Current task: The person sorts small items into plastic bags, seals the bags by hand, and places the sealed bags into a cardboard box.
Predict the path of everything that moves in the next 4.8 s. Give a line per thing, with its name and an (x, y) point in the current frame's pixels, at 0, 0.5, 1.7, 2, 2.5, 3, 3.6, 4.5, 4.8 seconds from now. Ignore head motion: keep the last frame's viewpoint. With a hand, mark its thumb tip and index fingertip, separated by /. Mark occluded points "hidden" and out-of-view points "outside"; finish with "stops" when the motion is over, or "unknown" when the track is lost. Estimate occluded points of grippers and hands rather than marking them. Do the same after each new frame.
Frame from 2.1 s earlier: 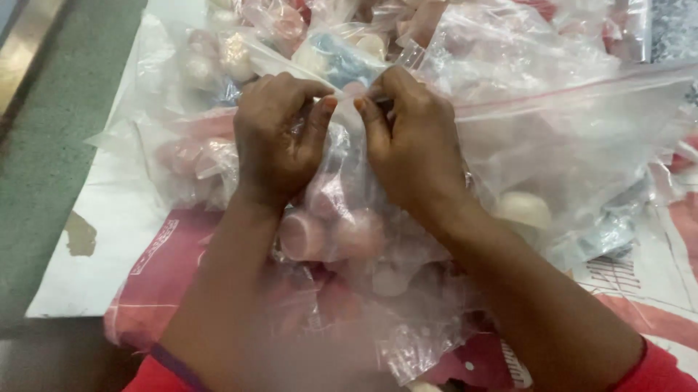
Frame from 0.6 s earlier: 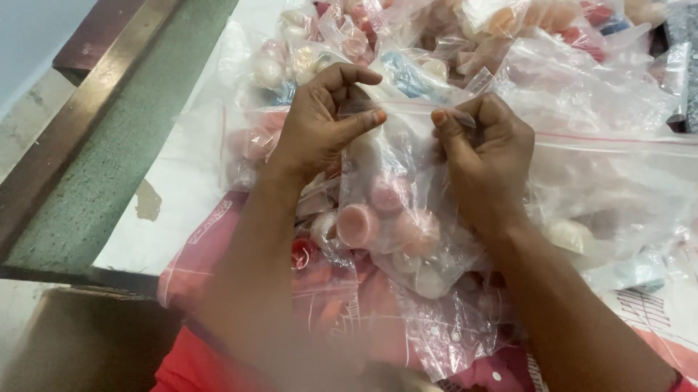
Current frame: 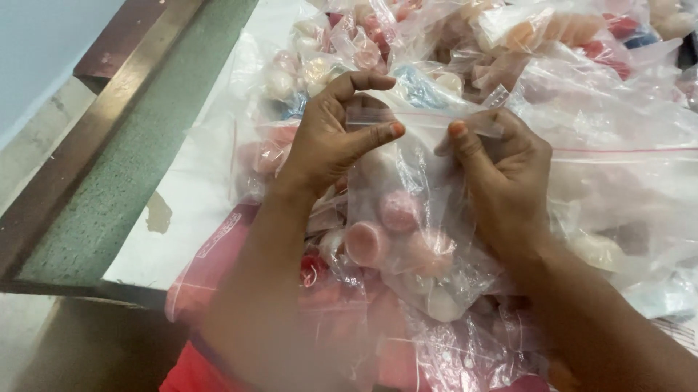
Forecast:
clear zip bag of pink cups: (409, 196) (426, 136) (253, 154) (23, 324) outside outside outside hidden hidden
left hand: (401, 132)/(392, 86) (383, 105)/(376, 67) (239, 169)/(185, 97) (20, 352)/outside outside outside outside (46, 287)/outside (331, 91)/(347, 36)
right hand: (454, 128)/(450, 134) (479, 66)/(464, 89) (300, 134)/(294, 120) (39, 284)/(65, 282) outside outside/(154, 388) outside (85, 285)/outside (341, 106)/(347, 25)

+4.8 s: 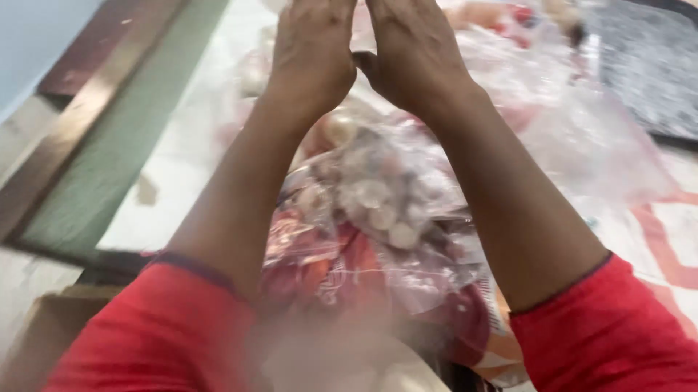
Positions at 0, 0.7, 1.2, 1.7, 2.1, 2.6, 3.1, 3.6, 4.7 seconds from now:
clear zip bag of blue, white and pink cups: hidden (367, 34) (439, 34) (425, 52) (435, 49) (451, 41) (449, 24) (445, 29) outside
left hand: (343, 50)/outside (460, 31)/(457, 16) (446, 17)/(439, 20) outside (414, 3)/(398, 13) outside/(427, 0) (426, 19)/outside (416, 19)/outside (459, 5)/outside
right hand: (353, 61)/outside (486, 1)/outside (457, 43)/(461, 7) (474, 48)/(479, 42) (456, 42)/(461, 19) (471, 59)/(469, 23) (475, 0)/outside (471, 39)/(465, 2) (486, 3)/outside

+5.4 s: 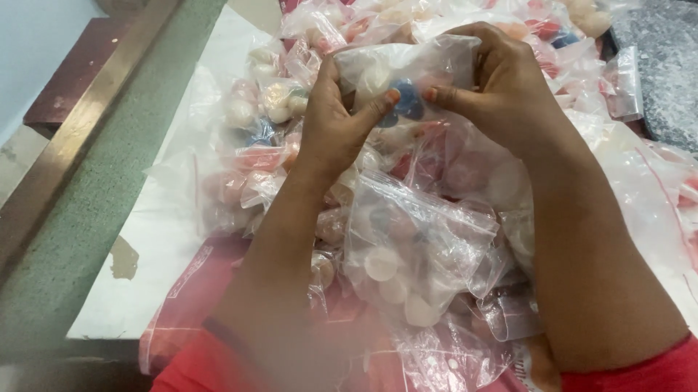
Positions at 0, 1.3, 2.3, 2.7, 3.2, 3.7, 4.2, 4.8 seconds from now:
clear zip bag of blue, white and pink cups: (404, 82) outside outside outside outside hidden hidden hidden
clear zip bag of white cups: (417, 248) (417, 248) (417, 248) (417, 248) (417, 248) (417, 248) (417, 248) (415, 204)
left hand: (395, 91)/(371, 54) outside outside outside outside outside (332, 305)/(312, 154) (404, 116)/(400, 111)
right hand: (426, 87)/(436, 48) outside/(60, 377) outside outside outside outside (407, 242)/(407, 169) (468, 136)/(477, 115)

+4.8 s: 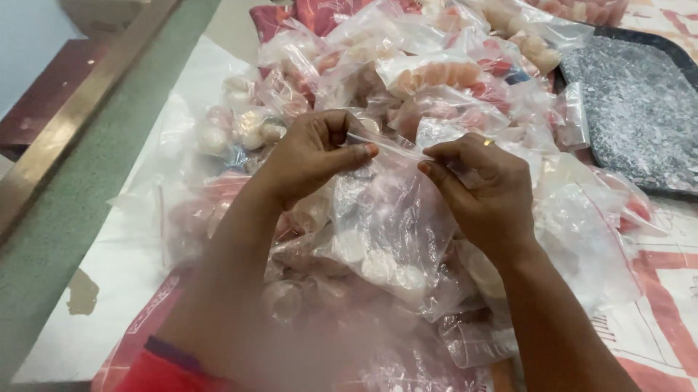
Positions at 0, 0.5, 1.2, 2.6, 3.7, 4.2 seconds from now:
clear zip bag of white cups: (390, 223) (393, 232) (397, 237) (392, 244) (384, 229) (386, 226)
left hand: (372, 153)/(370, 147) (375, 170)/(377, 164) (390, 171)/(387, 165) (392, 185)/(387, 178) (379, 168)/(374, 160) (379, 164)/(372, 159)
right hand: (425, 167)/(432, 151) (419, 175)/(427, 166) (415, 175)/(424, 171) (414, 180)/(427, 177) (416, 171)/(444, 177) (419, 171)/(455, 176)

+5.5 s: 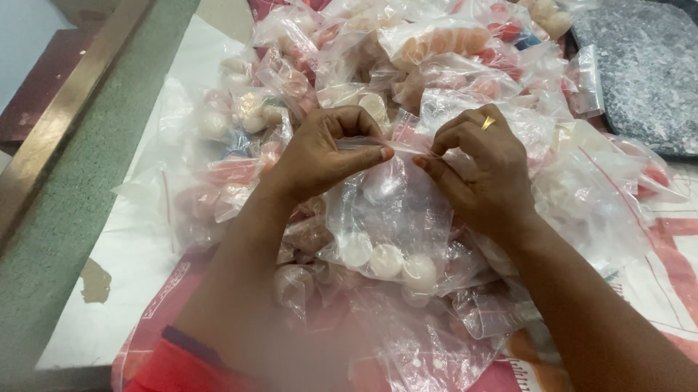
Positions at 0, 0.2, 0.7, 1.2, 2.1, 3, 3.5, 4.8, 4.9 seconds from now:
clear zip bag of white cups: (390, 216) (391, 216) (395, 222) (394, 225) (395, 226) (389, 175) (407, 155) (397, 166) (396, 168)
left hand: (387, 156)/(379, 148) (389, 155)/(381, 147) (395, 162)/(388, 152) (400, 169)/(395, 157) (398, 162)/(393, 156) (359, 111)/(360, 111) (377, 149)/(377, 150) (367, 161)/(358, 134) (367, 164)/(351, 143)
right hand: (418, 159)/(439, 154) (417, 160)/(438, 154) (416, 163)/(429, 154) (416, 168)/(423, 159) (411, 168)/(420, 159) (432, 139)/(450, 118) (465, 121)/(501, 106) (436, 145)/(442, 146) (442, 141)/(442, 142)

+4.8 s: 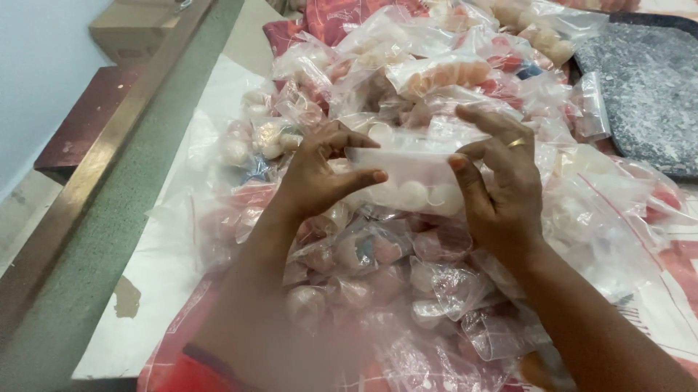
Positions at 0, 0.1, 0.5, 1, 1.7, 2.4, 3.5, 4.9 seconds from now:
clear zip bag of white cups: (409, 180) (408, 182) (406, 173) (417, 157) (413, 147) (417, 149) (385, 140) (402, 143)
left hand: (380, 175)/(371, 148) (380, 178)/(364, 158) (365, 140)/(362, 153) (393, 167)/(372, 99) (389, 168)/(378, 117) (388, 174)/(381, 113) (363, 127)/(351, 99) (399, 149)/(402, 148)
right hand: (447, 159)/(453, 160) (452, 155)/(453, 156) (459, 153)/(464, 158) (458, 160)/(483, 116) (428, 172)/(473, 110) (427, 179)/(483, 101) (403, 210)/(401, 186) (422, 182)/(450, 124)

